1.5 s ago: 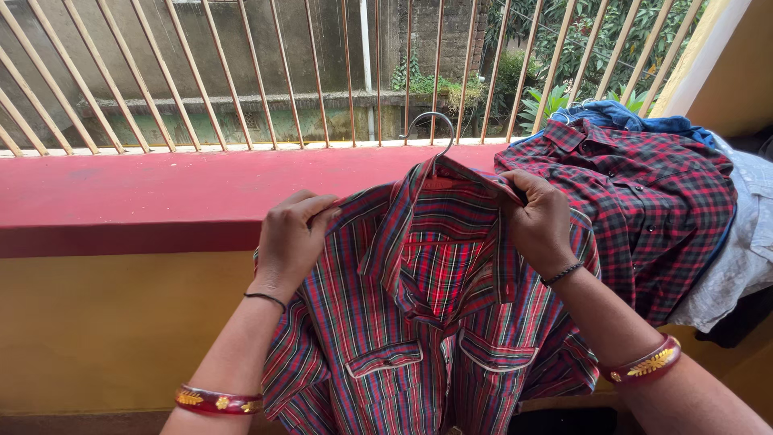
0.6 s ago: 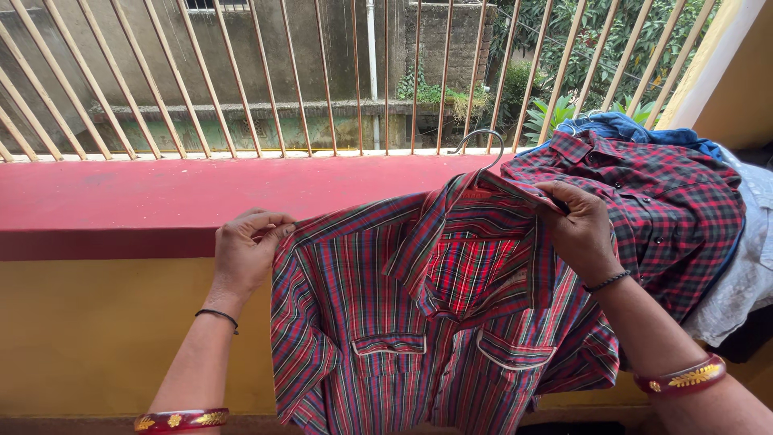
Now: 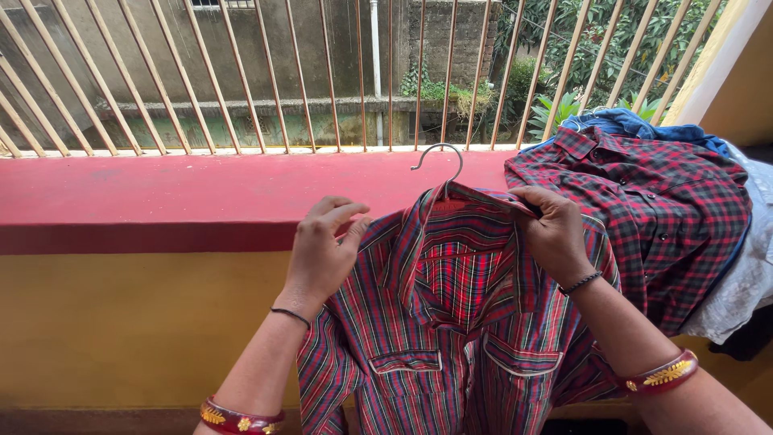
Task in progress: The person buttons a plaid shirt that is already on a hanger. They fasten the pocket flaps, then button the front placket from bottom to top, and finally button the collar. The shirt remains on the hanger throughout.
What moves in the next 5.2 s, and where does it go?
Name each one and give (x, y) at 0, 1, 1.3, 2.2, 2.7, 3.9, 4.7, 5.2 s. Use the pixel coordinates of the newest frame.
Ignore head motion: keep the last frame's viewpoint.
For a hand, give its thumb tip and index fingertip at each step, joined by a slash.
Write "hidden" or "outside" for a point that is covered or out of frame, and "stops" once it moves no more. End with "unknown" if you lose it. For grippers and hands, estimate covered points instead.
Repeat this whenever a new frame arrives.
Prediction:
red plaid shirt on a hanger: (461, 336) (437, 341) (432, 341) (441, 340) (442, 340) (427, 329) (433, 331) (440, 338)
left hand: (365, 220)/(365, 208) (393, 227)/(399, 219) (376, 210)/(380, 204) (386, 199)/(394, 205) (403, 219)/(399, 202) (395, 199)/(388, 178) (401, 216)/(402, 206) (394, 204)/(399, 216)
right hand: (509, 205)/(508, 193) (476, 206)/(470, 198) (466, 215)/(458, 200) (466, 216)/(457, 202) (475, 200)/(468, 191) (474, 215)/(480, 190) (493, 216)/(484, 207) (492, 217)/(480, 210)

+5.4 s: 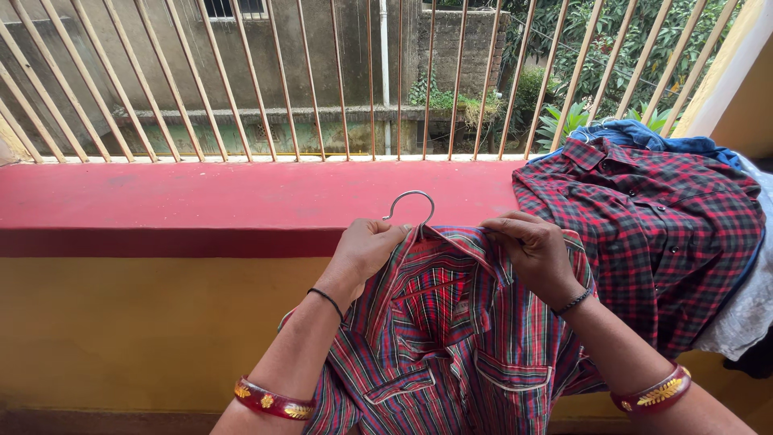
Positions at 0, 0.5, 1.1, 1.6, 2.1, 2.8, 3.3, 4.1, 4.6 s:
red plaid shirt on a hanger: (447, 350) (450, 354) (453, 358) (448, 357) (444, 353) (449, 333) (423, 329) (402, 298) (397, 269)
left hand: (408, 227)/(404, 249) (421, 235)/(420, 251) (431, 252)/(433, 247) (434, 245)/(429, 229) (437, 230)/(420, 224) (342, 237)/(344, 220) (322, 199)/(319, 195) (288, 184)/(284, 178) (271, 159)/(265, 154)
right hand: (497, 233)/(484, 225) (493, 238)/(481, 233) (490, 240)/(475, 235) (498, 234)/(486, 228) (498, 234)/(487, 226) (517, 197)/(509, 184) (515, 204)/(515, 195) (490, 177)/(486, 165) (471, 136)/(467, 124)

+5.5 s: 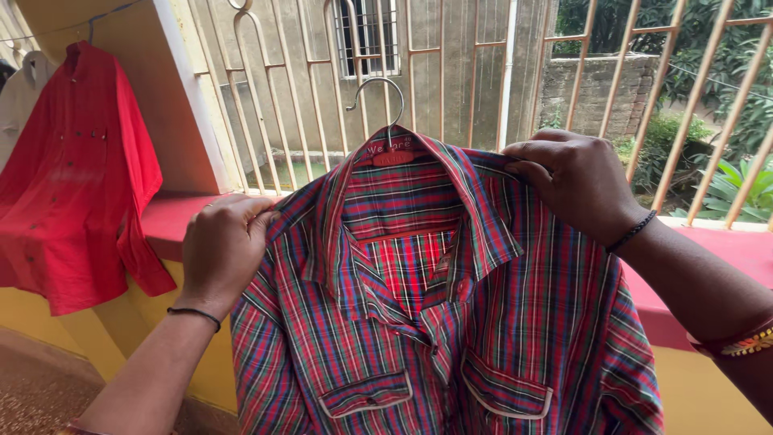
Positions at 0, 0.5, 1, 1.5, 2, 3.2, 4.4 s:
red plaid shirt on a hanger: (437, 332) (431, 314) (424, 309) (425, 309) (415, 297) (402, 235) (426, 262)
left hand: (273, 212)/(273, 205) (270, 214)/(268, 206) (273, 200)/(272, 195) (274, 195)/(271, 191) (270, 170)/(264, 114) (270, 139)/(226, 45) (248, 112)/(251, 124)
right hand: (511, 164)/(505, 154) (507, 163)/(501, 151) (510, 158)/(503, 145) (513, 159)/(507, 149) (512, 137)/(515, 108) (491, 103)/outside (533, 60)/(519, 63)

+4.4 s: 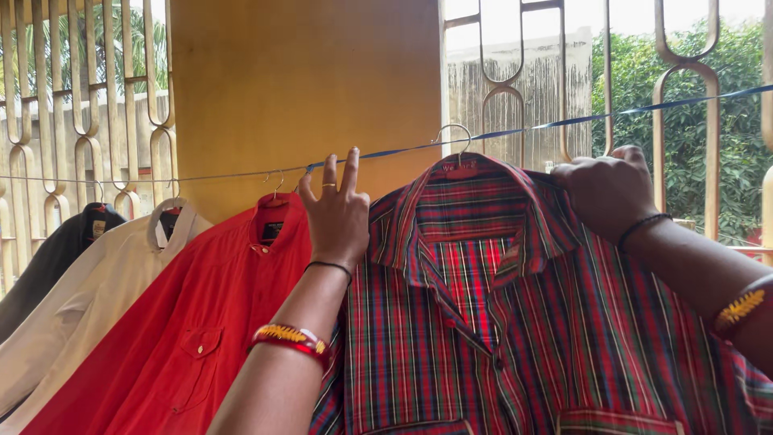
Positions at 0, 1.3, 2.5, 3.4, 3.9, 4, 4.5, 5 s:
red plaid shirt on a hanger: (495, 338) (499, 356) (509, 358) (513, 384) (517, 400) (521, 402) (520, 420) outside
left hand: (356, 205)/(356, 214) (363, 203)/(361, 207) (387, 224)/(386, 227) (378, 233)/(377, 237) (357, 230)/(363, 228) (367, 228)/(357, 234) (346, 264)/(342, 260) (332, 287)/(318, 282)
right hand: (569, 179)/(557, 183) (581, 174)/(569, 167) (578, 177)/(579, 179) (598, 199)/(585, 198) (622, 216)/(613, 204) (630, 214)/(617, 201) (649, 239)/(659, 233) (653, 255)/(670, 260)

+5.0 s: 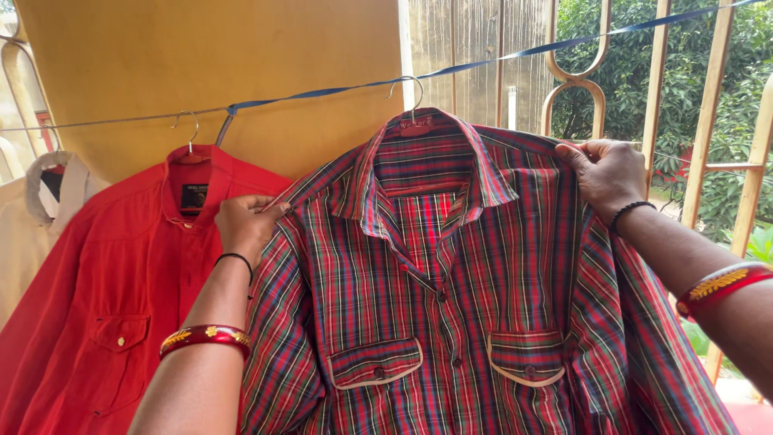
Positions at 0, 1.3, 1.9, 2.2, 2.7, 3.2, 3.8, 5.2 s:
red plaid shirt on a hanger: (449, 308) (481, 332) (447, 323) (434, 325) (437, 340) (431, 338) (434, 344) (443, 346)
left hand: (286, 204)/(272, 202) (283, 278)/(279, 272) (301, 316)/(275, 301) (338, 343)/(313, 313) (335, 404)/(312, 381) (294, 412)/(285, 406) (327, 397)/(301, 384) (325, 418)/(309, 419)
right hand: (555, 151)/(570, 156) (653, 256)/(662, 240) (573, 292)/(603, 242) (518, 337)/(510, 298) (537, 398)/(544, 360) (583, 388)/(596, 368) (539, 386)/(565, 354) outside/(600, 399)

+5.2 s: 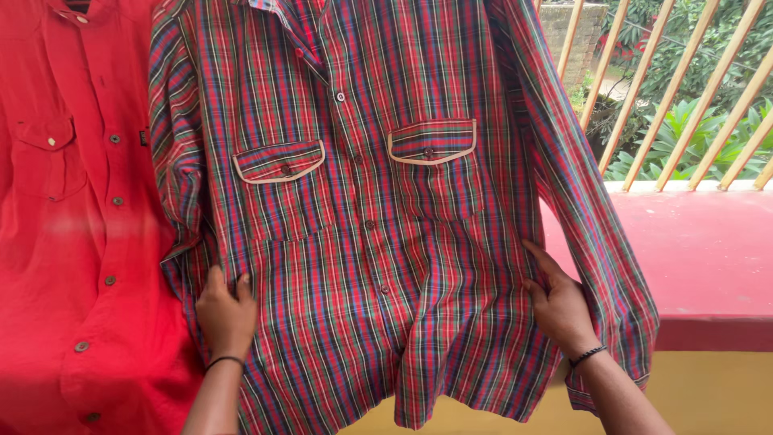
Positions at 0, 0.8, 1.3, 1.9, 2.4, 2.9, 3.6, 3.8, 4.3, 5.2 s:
left hand: (245, 276)/(226, 278) (215, 294)/(188, 281) (259, 266)/(235, 236) (420, 179)/(428, 150) (458, 135)/(462, 128) (470, 130)/(467, 123) (462, 123)/(469, 120) (460, 125)/(468, 120) (462, 126)/(469, 122) (456, 157)/(466, 126)
right hand: (526, 284)/(527, 242) (577, 273)/(574, 249) (542, 270)/(536, 249) (509, 196)/(492, 181) (480, 158)/(479, 133) (485, 125)/(483, 118) (478, 132)/(474, 129) (477, 138)/(473, 126) (473, 135)/(468, 128) (503, 132)/(494, 125)

